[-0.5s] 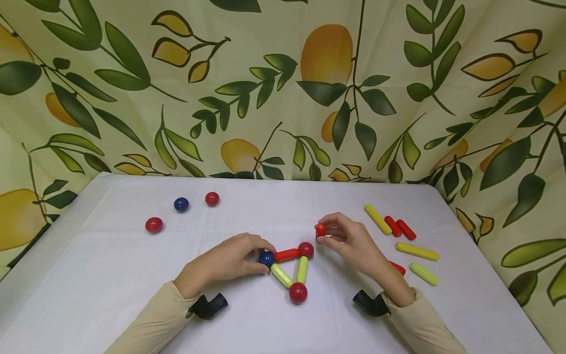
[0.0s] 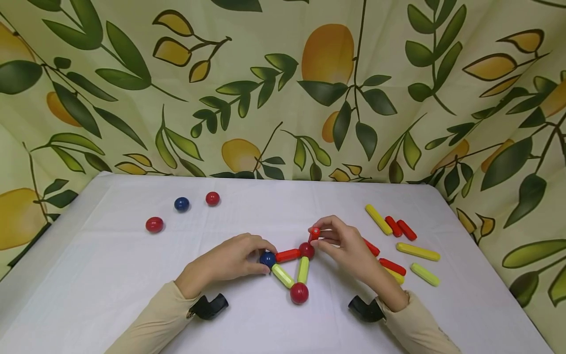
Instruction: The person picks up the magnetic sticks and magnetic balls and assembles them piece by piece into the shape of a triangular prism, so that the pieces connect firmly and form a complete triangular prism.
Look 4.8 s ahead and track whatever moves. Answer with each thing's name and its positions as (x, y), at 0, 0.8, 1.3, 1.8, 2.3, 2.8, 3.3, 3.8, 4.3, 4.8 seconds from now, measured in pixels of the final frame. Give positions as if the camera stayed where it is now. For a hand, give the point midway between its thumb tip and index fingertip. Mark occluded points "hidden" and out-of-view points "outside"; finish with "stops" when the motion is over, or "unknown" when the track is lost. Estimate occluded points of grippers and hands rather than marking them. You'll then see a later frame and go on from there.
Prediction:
short red magnetic stick: (371, 247) (371, 247) (371, 247) (371, 247) (371, 247) (365, 244) (355, 231) (334, 239) (311, 257) (297, 274)
right hand: (316, 239) (312, 241) (315, 240) (330, 240) (350, 240) (360, 250) (354, 234) (334, 245) (312, 262) (298, 279)

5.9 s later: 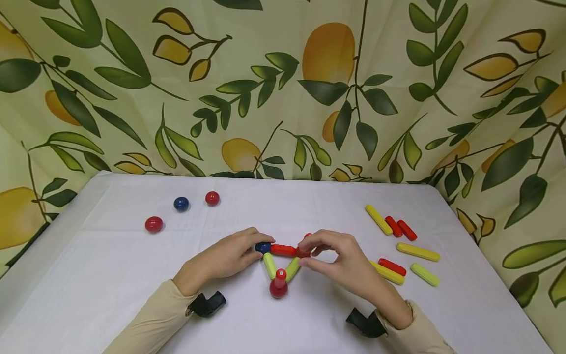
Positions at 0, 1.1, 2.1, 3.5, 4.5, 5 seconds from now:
short red magnetic stick: (307, 239) (306, 254) (306, 255) (302, 262) stops
short red magnetic stick: (280, 278) (265, 278) (260, 266) (252, 263) stops
red magnetic ball: (212, 198) (212, 198) (212, 198) (212, 198) (224, 205) (251, 213)
left hand: (270, 251) (269, 294) (263, 275) (224, 199) (231, 206) (259, 217)
right hand: (301, 259) (301, 265) (303, 266) (297, 274) stops

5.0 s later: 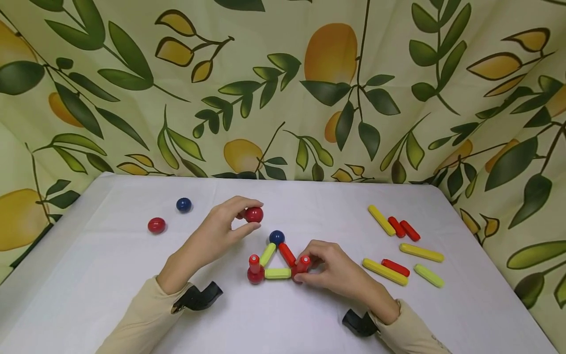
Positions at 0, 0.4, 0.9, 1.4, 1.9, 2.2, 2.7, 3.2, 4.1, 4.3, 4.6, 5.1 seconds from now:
red magnetic ball: (254, 214) (272, 228) (292, 244) (299, 251) (303, 256) stops
left hand: (262, 218) (282, 232) (302, 250) (308, 254) (312, 261) (299, 248) (274, 227) (248, 211) (210, 201) (205, 201) (199, 202) (194, 205)

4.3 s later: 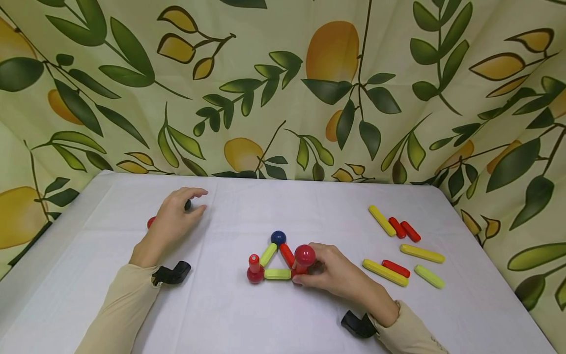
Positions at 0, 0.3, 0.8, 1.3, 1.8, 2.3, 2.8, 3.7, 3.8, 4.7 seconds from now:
triangle of magnetic sticks and balls: (278, 263) (279, 263) (278, 262) (279, 263) (282, 259) (284, 256) (284, 257) (286, 255) stops
short red magnetic stick: (302, 267) (301, 268) (301, 267) (302, 267) (306, 263) (308, 259) (308, 260) (309, 257) (309, 257) (312, 250)
short red magnetic stick: (254, 264) (255, 264) (254, 263) (255, 264) (260, 262) (263, 259) (263, 259) (265, 261) (265, 261) (269, 261)
red magnetic ball: (305, 256) (305, 256) (305, 255) (305, 255) (309, 250) (312, 247) (312, 247) (314, 244) (314, 244) (317, 238)
blue magnetic ball: (187, 205) (187, 205) (190, 203) (203, 209) (224, 208) (248, 219) (261, 238) (265, 246) (265, 246) (270, 247)
left hand: (205, 200) (199, 201) (194, 204) (208, 210) (228, 210) (252, 225) (265, 245) (273, 254) (273, 256) (274, 268)
right hand: (295, 279) (295, 278) (295, 278) (296, 277) (300, 271) (302, 267) (302, 268) (303, 266) (303, 266) (307, 261)

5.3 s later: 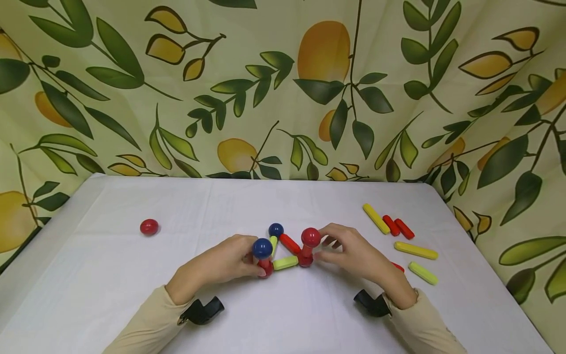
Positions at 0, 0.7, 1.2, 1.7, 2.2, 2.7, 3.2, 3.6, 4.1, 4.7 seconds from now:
short red magnetic stick: (307, 250) (307, 250) (307, 249) (308, 248) (310, 255) (310, 261) (310, 261) (310, 259) hidden hidden
red magnetic ball: (310, 237) (310, 237) (311, 237) (311, 235) (313, 242) (314, 248) stops
long yellow magnetic stick: (380, 270) (380, 270) (361, 260) (352, 253) (343, 234) (335, 216) (310, 215) (291, 222) (288, 241) (289, 253)
right hand: (316, 252) (355, 263) (348, 261) (346, 257) (341, 235) (337, 217) (310, 215) (288, 225) (282, 243) (284, 255)

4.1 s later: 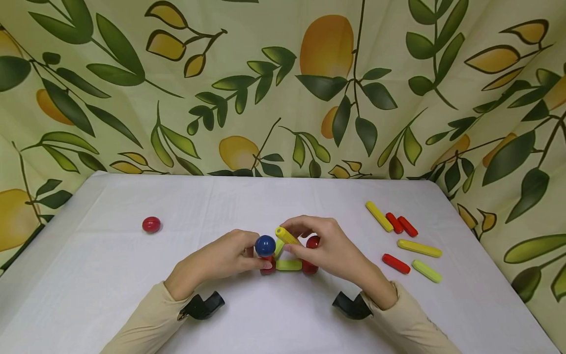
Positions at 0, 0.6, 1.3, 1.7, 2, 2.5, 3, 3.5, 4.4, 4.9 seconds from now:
long yellow magnetic stick: (290, 239) (291, 251) (289, 254) (290, 255) (284, 252) (284, 252) (291, 257) stops
short red magnetic stick: (396, 264) (396, 264) (396, 264) (396, 264) (396, 264) (396, 264) (396, 264) (396, 264) (391, 260) (371, 253)
right hand: (284, 241) (286, 254) (288, 256) (286, 258) (287, 253) (288, 256) (321, 248) (350, 242) (385, 264) (366, 259)

